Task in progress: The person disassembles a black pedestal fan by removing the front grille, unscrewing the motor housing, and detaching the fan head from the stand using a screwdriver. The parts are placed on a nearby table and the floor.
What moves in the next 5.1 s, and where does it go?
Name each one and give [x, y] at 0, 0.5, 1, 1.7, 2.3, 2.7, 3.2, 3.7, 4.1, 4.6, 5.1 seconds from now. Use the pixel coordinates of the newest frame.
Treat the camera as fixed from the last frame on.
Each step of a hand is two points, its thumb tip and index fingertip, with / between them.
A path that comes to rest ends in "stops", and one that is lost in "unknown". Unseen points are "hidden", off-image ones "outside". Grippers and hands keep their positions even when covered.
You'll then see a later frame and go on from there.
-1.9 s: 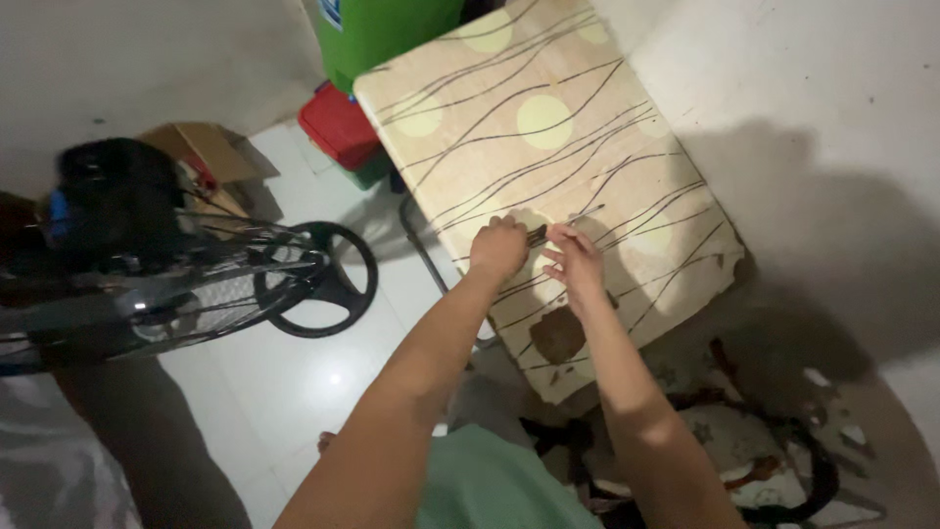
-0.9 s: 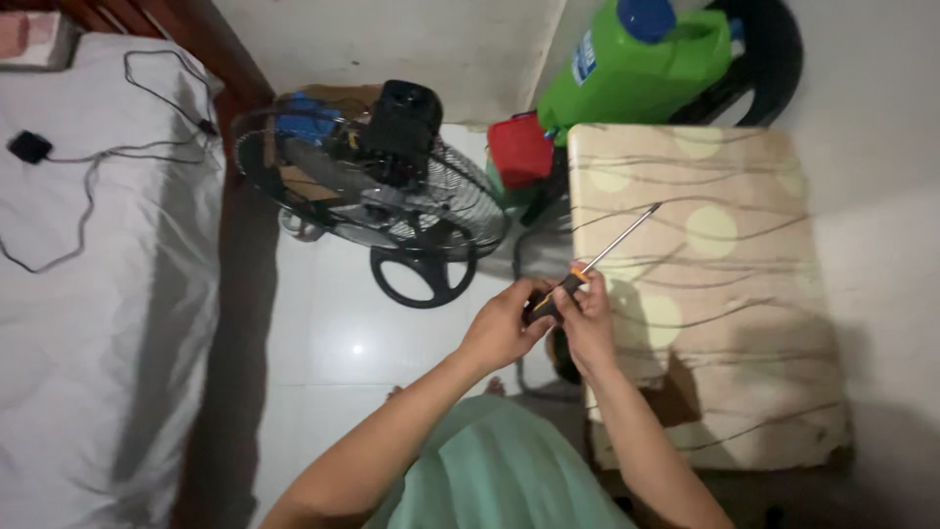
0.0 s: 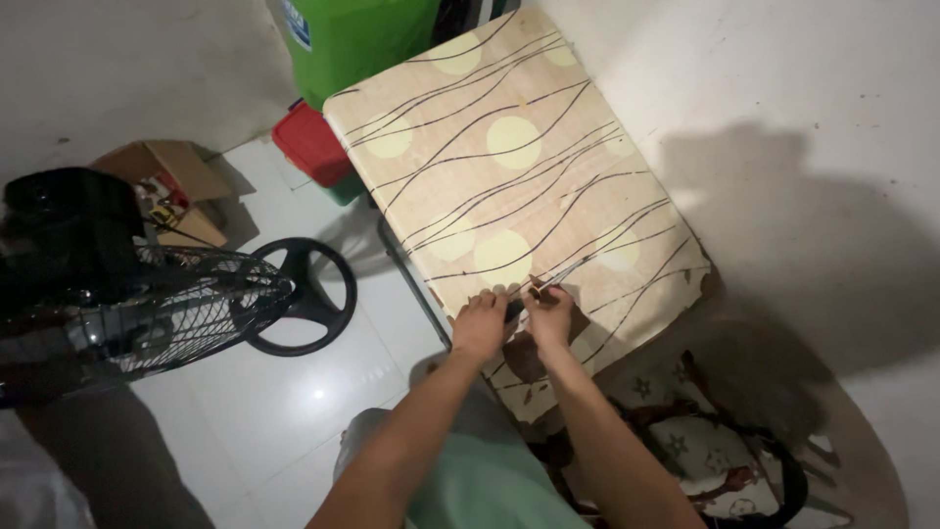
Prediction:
orange and black screwdriver: [530, 292] [555, 351] stops
black pedestal fan: [85, 264] [85, 264] [139, 352] [166, 329] [177, 324] [176, 328] [183, 324] [182, 323] [177, 325] [167, 332] [160, 312]
round black wire front grille: [96, 345] [96, 345] [156, 430] [167, 397] [177, 397] [174, 400] [182, 396] [181, 401] [170, 411] [165, 410] [159, 383]
left hand: [513, 324]/[503, 291] [353, 327]/[349, 306] [73, 405]/[48, 390] [91, 401]/[31, 373] [94, 393]/[47, 371] [93, 395]/[48, 373] [104, 393]/[60, 369] [101, 389]/[57, 367] [103, 396]/[63, 370] [81, 400]/[37, 368] [260, 426]/[253, 403]
right hand: [526, 297]/[548, 293] [395, 286]/[390, 277] [286, 319]/[283, 300] [361, 308]/[366, 315] [357, 310]/[367, 315] [357, 314]/[356, 309] [357, 316]/[348, 297] [348, 327]/[336, 319] [348, 346]/[326, 315] [355, 319]/[357, 310] [352, 315]/[355, 313]

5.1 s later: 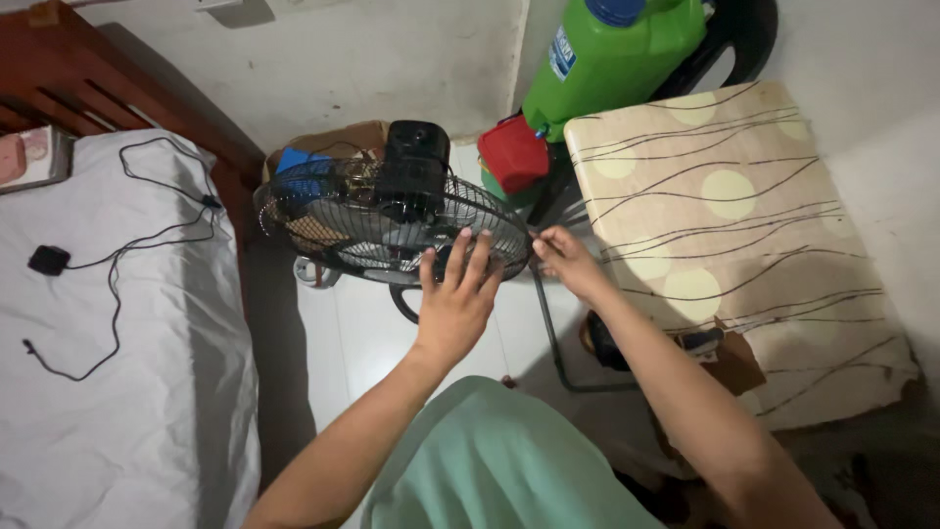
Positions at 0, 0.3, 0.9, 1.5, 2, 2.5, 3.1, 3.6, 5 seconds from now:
black pedestal fan: [410, 188] [407, 189] [419, 197] [441, 176] [421, 177] [412, 193] [427, 205] [424, 197] [451, 195]
round black wire front grille: [391, 247] [390, 244] [398, 249] [414, 230] [389, 222] [387, 248] [419, 266] [417, 260] [455, 255]
left hand: [487, 291]/[496, 264] [495, 281]/[478, 250] [519, 250]/[514, 214] [525, 239]/[518, 210] [488, 239]/[493, 209] [470, 238]/[442, 198] [327, 196]/[319, 169] [319, 187]/[328, 174] [352, 218]/[333, 207]
right hand: [540, 243]/[538, 245] [530, 241]/[523, 238] [531, 244]/[514, 254] [540, 249]/[514, 235] [516, 250]/[512, 220] [497, 250]/[492, 202] [357, 227]/[344, 166] [342, 217]/[337, 171] [371, 184]/[377, 176]

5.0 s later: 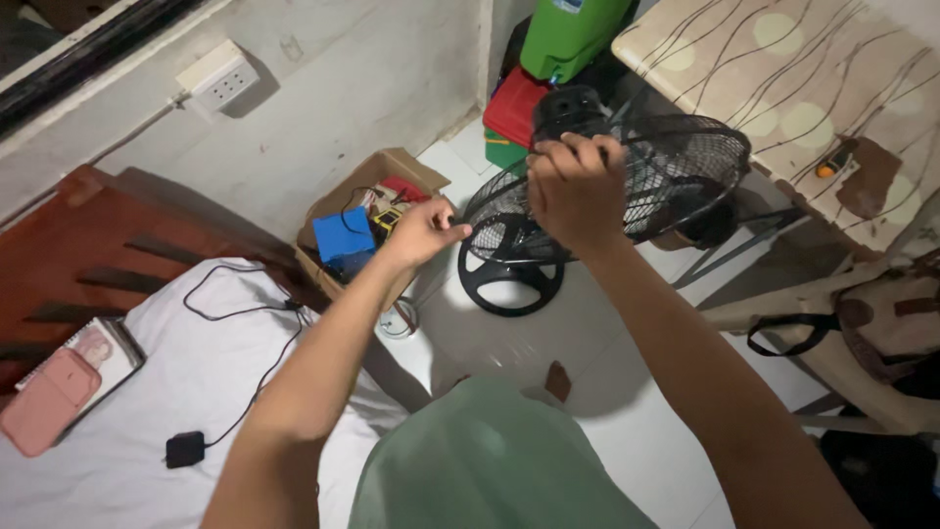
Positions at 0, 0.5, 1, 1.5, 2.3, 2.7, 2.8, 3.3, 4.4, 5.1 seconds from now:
black pedestal fan: [585, 154] [558, 171] [562, 175] [547, 225] [536, 261] [506, 238] [509, 233] [512, 230] [520, 230] [518, 241]
round black wire front grille: [614, 209] [573, 231] [590, 229] [591, 260] [593, 282] [561, 255] [561, 247] [562, 232] [559, 241] [567, 262]
left hand: [466, 231]/[443, 230] [443, 235]/[417, 195] [421, 253]/[434, 241] [455, 356]/[460, 336] [473, 415]/[463, 376] [496, 359]/[495, 344] [502, 352]/[497, 341] [484, 338]/[490, 325] [513, 360]/[500, 356] [682, 203]/[656, 180]
right hand: [529, 171]/[533, 159] [699, 154]/[706, 126] [724, 136]/[686, 121] [671, 125]/[630, 128] [683, 165]/[644, 137] [590, 309]/[568, 304] [579, 299]/[560, 293] [581, 283]/[555, 271] [591, 296]/[566, 295] [593, 237]/[581, 239]

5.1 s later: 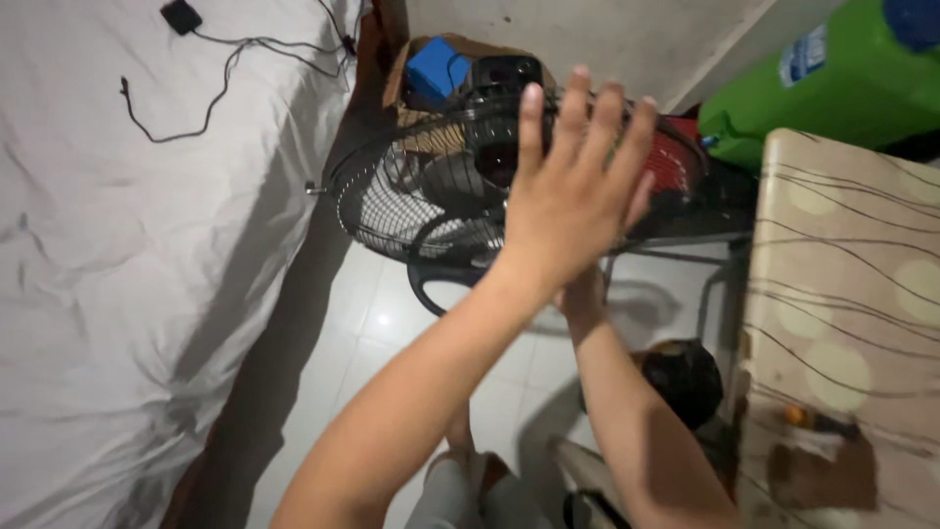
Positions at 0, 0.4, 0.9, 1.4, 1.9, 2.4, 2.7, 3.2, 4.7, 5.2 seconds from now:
black pedestal fan: [507, 132] [508, 139] [510, 148] [511, 147] [508, 148] [518, 150] [503, 163] [523, 165] [529, 143] [529, 143]
round black wire front grille: [521, 198] [514, 203] [509, 211] [509, 215] [520, 214] [508, 220] [513, 229] [519, 238] [918, 340] [892, 278]
left hand: [642, 174]/[643, 104] [639, 167]/[628, 107] [630, 161]/[621, 108] [633, 166]/[626, 111] [644, 165]/[632, 109] [629, 185]/[626, 121] [602, 217]/[615, 138] [417, 200]/[361, 171] [856, 366]/[890, 344] [797, 305]/[810, 306]
right hand: [571, 246]/[562, 239] [567, 259]/[550, 239] [571, 259]/[558, 239] [572, 260]/[551, 244] [578, 244]/[558, 234] [594, 259]/[573, 262] [609, 266]/[588, 262] [681, 252]/[653, 235] outside [857, 374]/[853, 364]

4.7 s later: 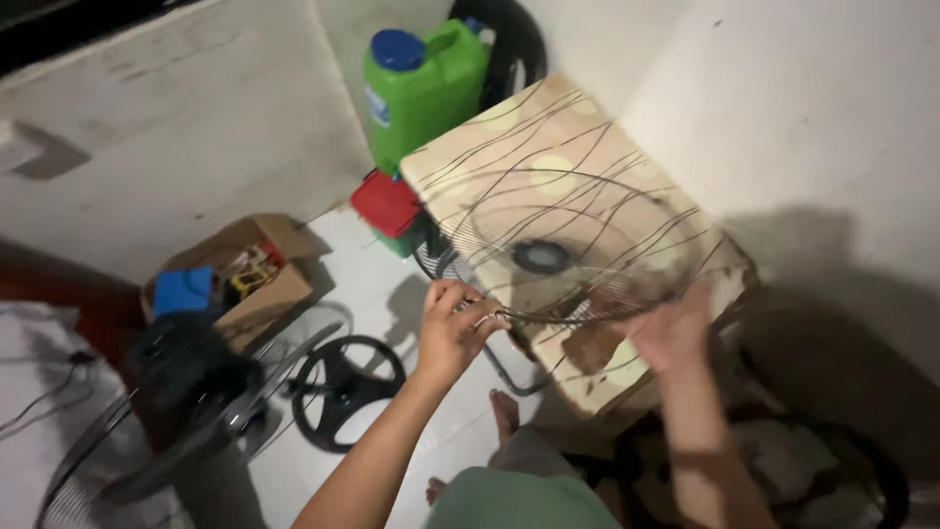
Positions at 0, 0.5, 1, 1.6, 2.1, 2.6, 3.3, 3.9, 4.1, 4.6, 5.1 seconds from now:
black pedestal fan: [198, 394] [198, 394] [198, 394] [198, 394] [198, 394] [263, 381] [279, 393] [283, 381] stops
round black wire front grille: [546, 254] [560, 171] [505, 260] stops
translucent gray fan blade: [232, 419] [232, 419] [232, 419] [232, 419] [232, 419] [291, 407] [313, 418] [303, 423] stops
black blade locking cap: hidden [275, 424] [275, 424] [275, 424] [275, 424] [275, 424] [275, 424] [306, 454] [300, 458] [299, 454] [300, 450]
left hand: [502, 328]/[494, 309] [510, 266]/[519, 257] [517, 237]/[518, 214] [394, 372]/[391, 350] [273, 461]/[270, 444] [261, 449]/[247, 446] [290, 447]/[286, 437] [285, 456]/[289, 441] [283, 457]/[288, 440] [288, 446]/[292, 436] [285, 455]/[289, 432]
right hand: [686, 271]/[636, 267] [593, 256]/[591, 248] [597, 235]/[609, 220] [452, 335]/[443, 321] [349, 423]/[339, 415] [334, 420]/[330, 416] [351, 399]/[345, 418] [360, 390]/[347, 410] [360, 393]/[345, 408] [357, 393]/[361, 394] [363, 382]/[349, 408]

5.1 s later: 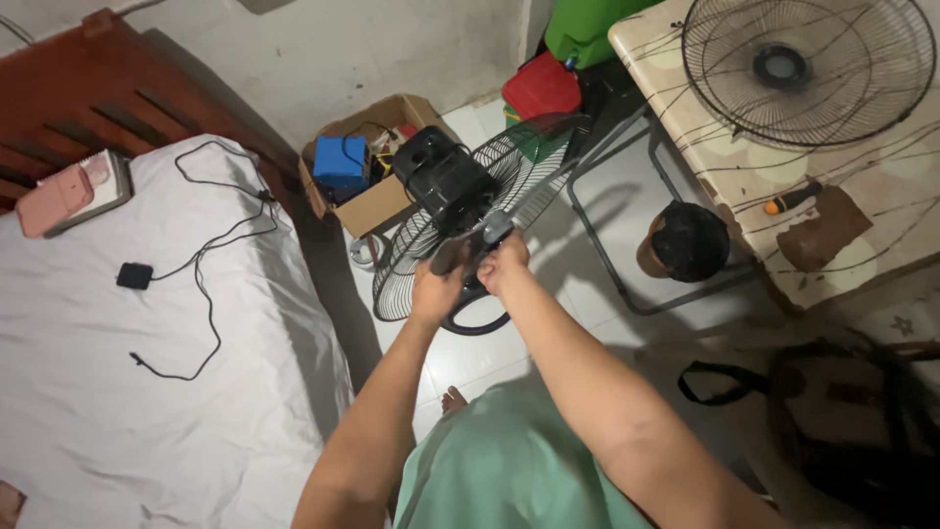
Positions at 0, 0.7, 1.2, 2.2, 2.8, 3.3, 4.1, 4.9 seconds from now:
translucent gray fan blade: [489, 225] [488, 218] [488, 214] [489, 212] [489, 212] [488, 208] [484, 206] [480, 222]
black blade locking cap: [502, 241] [501, 233] [499, 227] [502, 223] [506, 217] [507, 215] [499, 219] [493, 239]
left hand: [464, 259]/[465, 242] [465, 250]/[466, 236] [465, 251]/[468, 228] [475, 248]/[470, 222] [482, 231]/[470, 224] [480, 223]/[472, 213] [471, 238]/[463, 226] [471, 241]/[465, 224]
right hand: [516, 224]/[501, 246] [521, 228]/[516, 231] [520, 224]/[500, 238] [518, 224]/[500, 228] [522, 225]/[517, 231] [521, 222]/[519, 225] [515, 222]/[504, 223] [510, 239]/[505, 240]

